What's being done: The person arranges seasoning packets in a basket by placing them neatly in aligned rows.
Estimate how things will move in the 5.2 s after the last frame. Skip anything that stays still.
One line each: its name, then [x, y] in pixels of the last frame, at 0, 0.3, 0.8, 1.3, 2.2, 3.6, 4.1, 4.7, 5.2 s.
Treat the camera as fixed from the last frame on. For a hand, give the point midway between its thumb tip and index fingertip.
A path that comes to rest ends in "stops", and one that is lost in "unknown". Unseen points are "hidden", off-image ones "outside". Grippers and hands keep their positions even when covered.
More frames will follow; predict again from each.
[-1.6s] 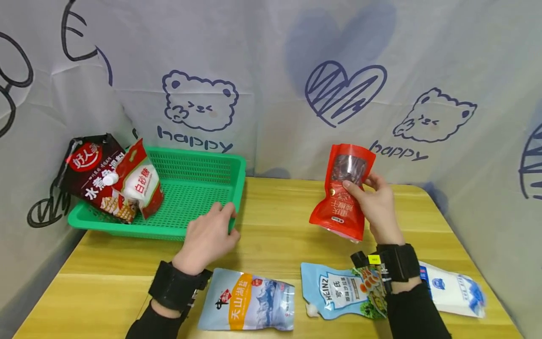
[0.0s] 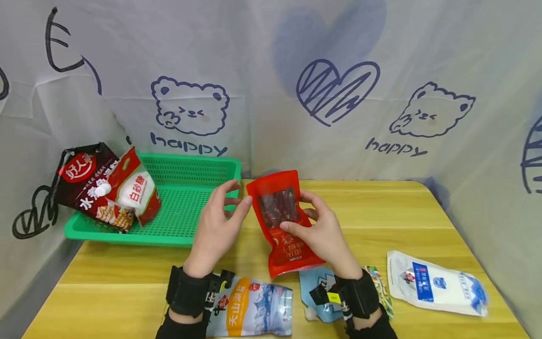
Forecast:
red dried chili packet: [283, 224] [280, 230] [277, 233] [272, 225] [270, 214] [265, 203] [269, 207] [272, 218] [272, 206]
left hand: [246, 188] [253, 191] [262, 196] [250, 190] [237, 187] [226, 188] [236, 196] [263, 220] [258, 208]
right hand: [286, 204] [281, 210] [277, 215] [281, 212] [293, 210] [295, 203] [299, 202] [292, 207] [293, 199]

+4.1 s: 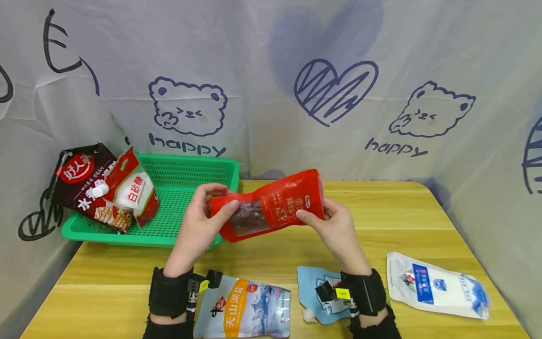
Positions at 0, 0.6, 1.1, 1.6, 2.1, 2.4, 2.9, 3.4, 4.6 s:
red dried chili packet: [267, 208] [270, 219] [270, 206] [270, 202] [275, 206] [277, 211] [269, 223] [266, 225] [148, 176]
left hand: [233, 196] [261, 220] [255, 208] [257, 205] [255, 201] [251, 197] [252, 205] [252, 209] [128, 169]
right hand: [297, 202] [290, 208] [291, 200] [276, 207] [282, 207] [285, 211] [280, 221] [276, 220] [237, 223]

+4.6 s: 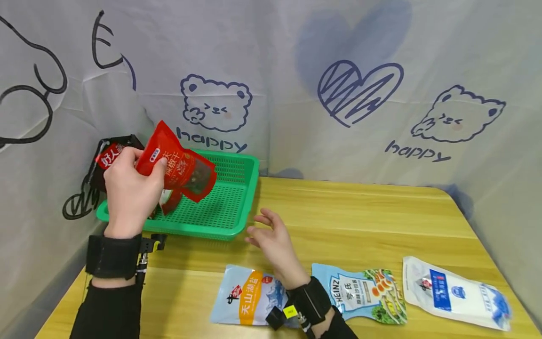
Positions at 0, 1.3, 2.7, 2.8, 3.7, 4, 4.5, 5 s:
red dried chili packet: [179, 167] [180, 180] stops
light blue salt pouch with orange stripe: [255, 298] [255, 298] [255, 298] [255, 298] [255, 298] [255, 298] [259, 298] [271, 284]
left hand: [161, 159] [172, 163] [226, 190] [234, 196] [250, 212] stops
right hand: [256, 216] [244, 216] [267, 219] [270, 218] [273, 256] [266, 275] [267, 292] [281, 276]

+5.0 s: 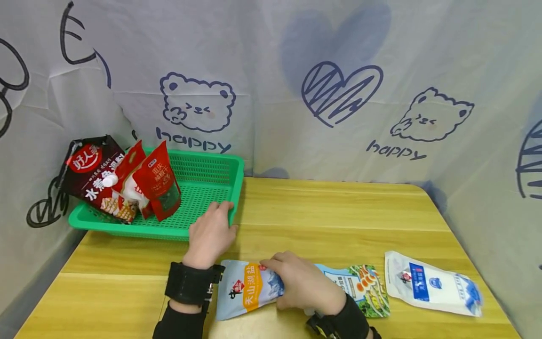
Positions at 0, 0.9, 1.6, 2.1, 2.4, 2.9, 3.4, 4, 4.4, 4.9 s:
light blue salt pouch with orange stripe: [258, 285] [290, 232] [297, 217] [291, 218] [289, 218] [286, 219] [284, 229] [284, 235] [284, 231] [274, 236]
left hand: [235, 213] [235, 213] [250, 197] [273, 208] [270, 206] [267, 207] [271, 215] [274, 216] [265, 203] [265, 208]
right hand: [268, 277] [303, 231] [309, 220] [303, 222] [300, 223] [296, 222] [291, 222] [290, 231] [291, 229] [281, 224]

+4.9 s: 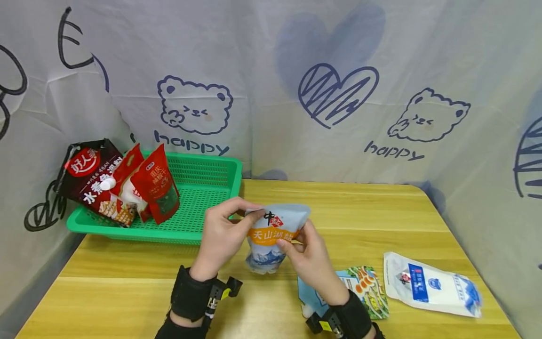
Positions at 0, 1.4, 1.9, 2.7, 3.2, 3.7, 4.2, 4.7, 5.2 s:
light blue salt pouch with orange stripe: [272, 237] [199, 169] [187, 178] [184, 185] [182, 188] stops
left hand: [262, 210] [183, 144] [173, 158] [172, 171] [171, 173] [184, 176] [223, 217] [232, 223] [233, 223]
right hand: [279, 226] [239, 213] [231, 215] [232, 214] [231, 214] [233, 216] [238, 223] [267, 225] [314, 221]

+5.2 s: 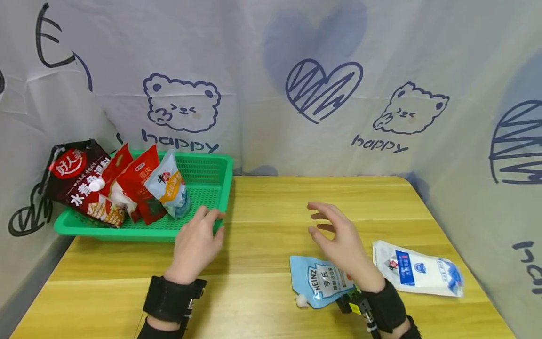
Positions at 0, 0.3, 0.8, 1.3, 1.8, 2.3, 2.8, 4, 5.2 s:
blue Heinz salad dressing pouch: [333, 281] [333, 281] [333, 281] [334, 281] [332, 269] [308, 230] [276, 203] [261, 204] [258, 218]
left hand: [225, 220] [225, 220] [225, 220] [225, 220] [225, 220] [224, 220] [224, 221] [241, 194] [248, 204]
right hand: [304, 215] [324, 226] [326, 265] [328, 276] [327, 265] [307, 227] [281, 207] [267, 205] [258, 206]

